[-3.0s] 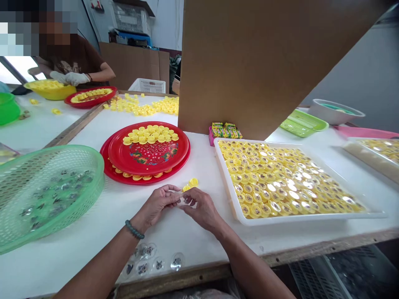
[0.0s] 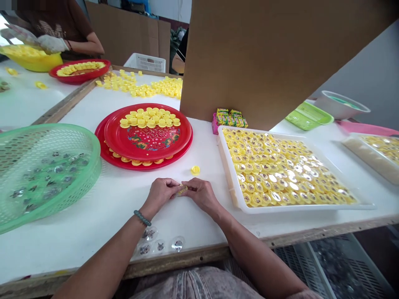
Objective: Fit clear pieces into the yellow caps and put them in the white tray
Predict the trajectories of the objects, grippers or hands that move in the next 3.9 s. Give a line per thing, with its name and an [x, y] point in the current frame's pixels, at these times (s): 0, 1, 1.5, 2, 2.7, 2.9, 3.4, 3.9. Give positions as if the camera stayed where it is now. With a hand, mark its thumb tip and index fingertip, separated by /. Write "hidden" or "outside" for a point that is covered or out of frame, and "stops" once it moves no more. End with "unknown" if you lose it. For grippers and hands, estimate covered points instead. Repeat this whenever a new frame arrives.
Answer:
yellow cap: [182, 190] [178, 190] [177, 190] [183, 191] [250, 179] hidden hidden hidden
clear printed disc: [182, 189] [178, 189] [176, 189] [183, 190] [250, 178] hidden hidden hidden
yellow cap: [195, 169] [195, 169] [195, 169] [195, 169] [195, 169] [195, 169] [188, 173] [176, 183]
left hand: [183, 186]/[181, 187] [181, 185]/[177, 186] [181, 184]/[176, 182] [181, 184]/[178, 179] [181, 182]/[177, 181] [181, 180]/[177, 181] [176, 181]/[173, 171] [179, 187]/[179, 177]
right hand: [181, 191]/[180, 183] [179, 193]/[176, 189] [178, 198]/[179, 189] [180, 200]/[183, 188] [246, 176]/[248, 171] [239, 180]/[242, 170] [192, 174]/[186, 170] [157, 246]/[145, 235]

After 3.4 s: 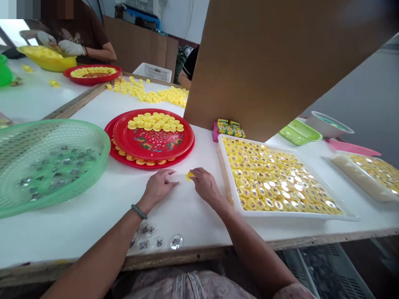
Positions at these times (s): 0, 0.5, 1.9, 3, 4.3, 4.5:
yellow cap: [190, 175] [178, 183] [178, 184] [178, 184] [181, 187] [182, 187]
left hand: [179, 181]/[176, 172] [181, 187]/[181, 177] [178, 180]/[182, 177] [185, 177]/[187, 177] [184, 190]/[183, 175] [184, 189]/[184, 175]
right hand: [193, 176]/[188, 171] [158, 241]/[148, 228] [182, 178]/[182, 178] [183, 182]/[184, 171] [187, 188]/[177, 183] [188, 188]/[178, 185]

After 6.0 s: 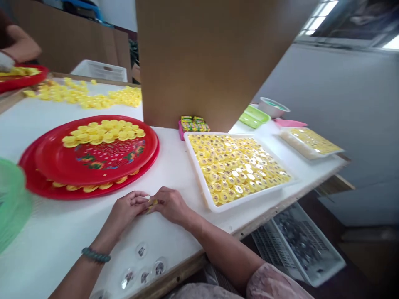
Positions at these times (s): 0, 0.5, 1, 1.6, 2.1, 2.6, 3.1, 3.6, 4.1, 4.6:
yellow cap: [152, 204] [169, 201] [222, 174] hidden hidden hidden hidden hidden hidden hidden
clear printed disc: [152, 203] [167, 199] [221, 173] hidden hidden hidden hidden hidden hidden hidden
bunch of yellow caps: [115, 135] [115, 135] [115, 135] [115, 135] [117, 130] [118, 134] [116, 141] [119, 144] [119, 147] [121, 149]
left hand: [152, 200]/[147, 194] [151, 198]/[147, 189] [152, 198]/[148, 193] [131, 178]/[126, 178] [113, 143]/[101, 131] [113, 141]/[112, 129] [100, 148]/[92, 135] [111, 153]/[107, 137] [120, 157]/[114, 139] [122, 157]/[115, 141]
right hand: [152, 207]/[148, 201] [168, 204]/[166, 195] [222, 175]/[220, 170] [174, 157]/[172, 152] [126, 136]/[131, 120] [119, 143]/[123, 128] [126, 156]/[123, 130] [132, 158]/[125, 135] [131, 160]/[122, 140] [129, 160]/[123, 145]

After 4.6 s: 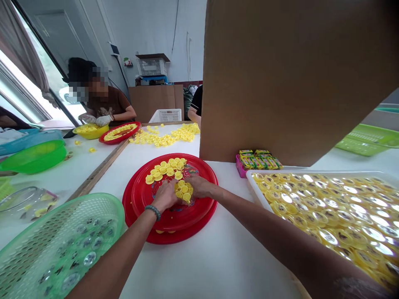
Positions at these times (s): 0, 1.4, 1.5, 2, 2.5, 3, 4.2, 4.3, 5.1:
bunch of yellow caps: [183, 191] [205, 253] [201, 259] [201, 253] stops
left hand: [185, 201]/[178, 182] [205, 293]/[196, 245] outside/[188, 253] outside/[191, 270] outside outside outside outside outside
right hand: [190, 204]/[184, 186] [222, 290]/[207, 242] outside/[211, 265] outside outside outside outside outside outside

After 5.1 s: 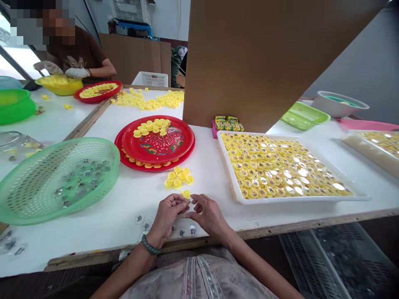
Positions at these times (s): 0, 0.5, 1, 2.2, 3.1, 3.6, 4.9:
clear printed disc: [190, 201] [193, 196] [187, 203] [190, 195] [187, 192] [191, 194] hidden
left hand: [189, 202]/[185, 199] [182, 199]/[181, 193] [181, 194]/[186, 192] [186, 192]/[185, 192] [188, 192]/[187, 193] [192, 193]/[190, 192] [187, 194]/[185, 195]
right hand: [188, 212]/[188, 198] [193, 200]/[189, 189] [200, 196]/[195, 193] [189, 200]/[187, 191] [189, 195]/[191, 197] [195, 200]/[194, 196] [195, 230]/[192, 229]

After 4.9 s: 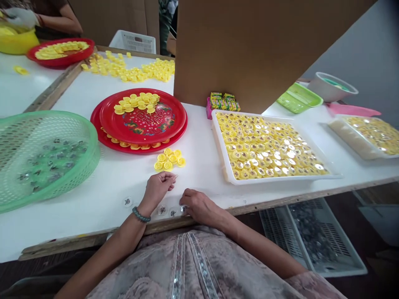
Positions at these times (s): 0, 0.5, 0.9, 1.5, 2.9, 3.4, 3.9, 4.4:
clear printed disc: [184, 209] [187, 207] [188, 185] [182, 177] [181, 179] [182, 184] [181, 183] [181, 181]
left hand: [177, 176]/[176, 178] [183, 183]/[183, 185] [187, 185]/[189, 185] [180, 178]/[181, 175] [181, 180]/[179, 176] [182, 182]/[178, 173] [179, 180]/[173, 174] [179, 179]/[173, 174]
right hand: [186, 210]/[183, 209] [191, 210]/[188, 210] [190, 185]/[191, 183] [184, 178]/[186, 179] [181, 184]/[180, 176] [179, 189]/[180, 180] [179, 187]/[175, 177] [180, 184]/[179, 177]

